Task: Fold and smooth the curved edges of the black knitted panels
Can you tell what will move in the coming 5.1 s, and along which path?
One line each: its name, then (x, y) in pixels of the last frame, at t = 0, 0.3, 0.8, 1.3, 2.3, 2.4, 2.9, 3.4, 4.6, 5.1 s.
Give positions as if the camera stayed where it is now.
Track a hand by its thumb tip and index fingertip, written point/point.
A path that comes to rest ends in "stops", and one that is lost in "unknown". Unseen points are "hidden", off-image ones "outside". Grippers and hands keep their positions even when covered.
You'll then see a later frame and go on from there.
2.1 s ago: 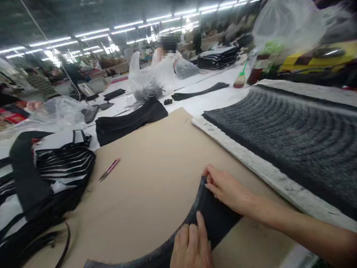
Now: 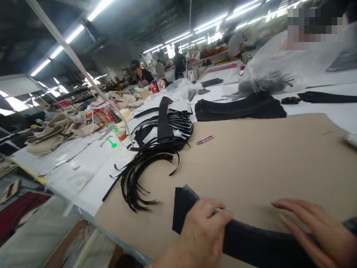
black curved knitted panel: (271, 249) (272, 250) (266, 245) (264, 243) (261, 242) (260, 241) (258, 240) (252, 236) (243, 231) (260, 240)
left hand: (219, 218)/(233, 215) (177, 197)/(188, 193) (179, 202)/(189, 193) (179, 202)/(188, 192) (178, 201)/(188, 192) (178, 201)/(188, 192) (179, 202)/(189, 193) (175, 198)/(185, 192) (174, 200)/(184, 190) (170, 199)/(184, 193)
right hand: (266, 215)/(255, 202) (202, 202)/(200, 199) (197, 196)/(197, 195) (196, 197)/(194, 197) (202, 206)/(191, 197) (202, 205)/(191, 196) (201, 208)/(190, 193) (199, 209)/(188, 194) unknown

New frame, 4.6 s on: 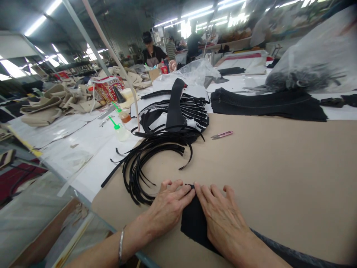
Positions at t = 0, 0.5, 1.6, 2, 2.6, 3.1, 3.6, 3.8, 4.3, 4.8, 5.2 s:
black curved knitted panel: (282, 259) outside outside outside outside outside outside outside outside outside outside
left hand: (186, 200)/(197, 191) (181, 198)/(198, 193) (210, 205)/(222, 210) (212, 204)/(222, 213) (215, 206)/(225, 215) (212, 217)/(226, 212) (211, 225)/(227, 214) (205, 227)/(225, 215) (198, 201)/(212, 195) (204, 198)/(210, 190) (231, 228)/(247, 225)

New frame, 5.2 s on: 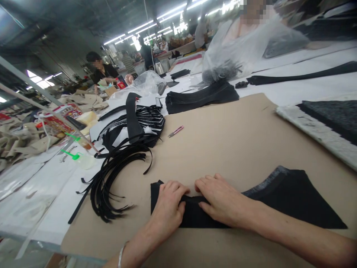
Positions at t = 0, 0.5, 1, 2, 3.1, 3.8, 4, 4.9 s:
black curved knitted panel: (223, 212) (222, 217) (217, 217) (225, 216) (218, 217) (221, 219) (226, 220) (231, 219)
left hand: (182, 202)/(191, 195) (186, 201)/(198, 201) (190, 204)/(201, 202) (191, 220)/(202, 202) (204, 207)/(213, 207) (210, 211)/(214, 198) (217, 210)/(230, 203) (219, 234)/(229, 213)
right hand: (203, 201)/(198, 194) (206, 201)/(202, 200) (211, 203)/(206, 208) (214, 215)/(207, 214) (222, 204)/(219, 208) (233, 211)/(229, 204) (237, 209)/(233, 207) (248, 212)/(241, 215)

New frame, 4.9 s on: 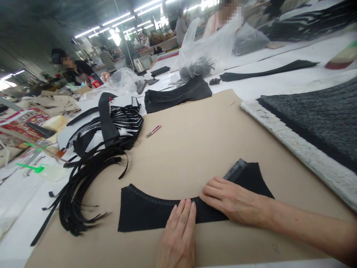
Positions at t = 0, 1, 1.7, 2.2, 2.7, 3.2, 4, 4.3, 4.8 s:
black curved knitted panel: (196, 211) (199, 213) (201, 219) (202, 218) (202, 219) (200, 219) stops
left hand: (186, 226)/(195, 205) (201, 206)/(213, 201) (206, 209)/(210, 196) (215, 208)/(229, 202) (222, 224)/(231, 207) (223, 209)/(233, 199) (230, 210)/(243, 203) (232, 211)/(241, 204) (234, 214)/(242, 207)
right hand: (210, 202)/(206, 205) (219, 198)/(218, 203) (229, 207)/(222, 194) (233, 202)/(231, 200) (236, 204)/(240, 205) (244, 212)/(237, 199) (253, 209)/(248, 201) (255, 210)/(245, 199) (261, 215)/(244, 202)

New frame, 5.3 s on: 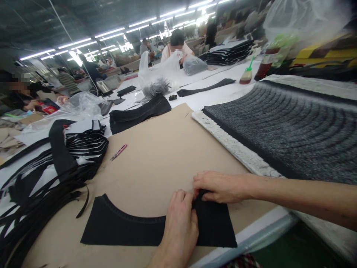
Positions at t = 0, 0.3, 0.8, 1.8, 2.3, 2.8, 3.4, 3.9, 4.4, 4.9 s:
left hand: (189, 212)/(199, 201) (189, 211)/(202, 201) (193, 231)/(199, 209) (194, 212)/(198, 204) (200, 203)/(209, 195) (201, 214)/(208, 196) (203, 212)/(209, 194) (204, 213)/(210, 196) stops
right hand: (206, 200)/(198, 200) (206, 196)/(202, 202) (212, 205)/(199, 203) (214, 205)/(203, 190) (214, 195)/(211, 195) (219, 195)/(215, 197) (225, 190)/(212, 191) (227, 197)/(211, 192) (231, 197)/(211, 192) (233, 198)/(211, 192)

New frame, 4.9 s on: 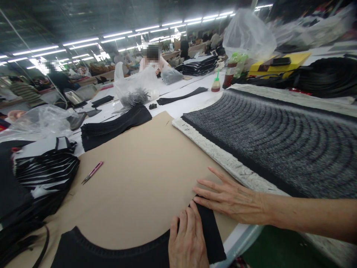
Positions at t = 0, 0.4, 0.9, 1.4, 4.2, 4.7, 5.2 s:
black curved knitted panel: (142, 257) (141, 255) (142, 256) (147, 260) (143, 263) (135, 173) (125, 141)
left hand: (194, 225)/(196, 204) (194, 225)/(197, 203) (193, 225)/(196, 203) (191, 227)/(195, 203) (56, 261)/(49, 263) (69, 179)/(60, 174) unknown
right hand: (216, 203)/(195, 201) (216, 202)/(195, 199) (214, 197)/(194, 195) (215, 199)/(194, 197) (187, 211)/(184, 204) (172, 145)/(169, 145) (149, 117)/(146, 116)

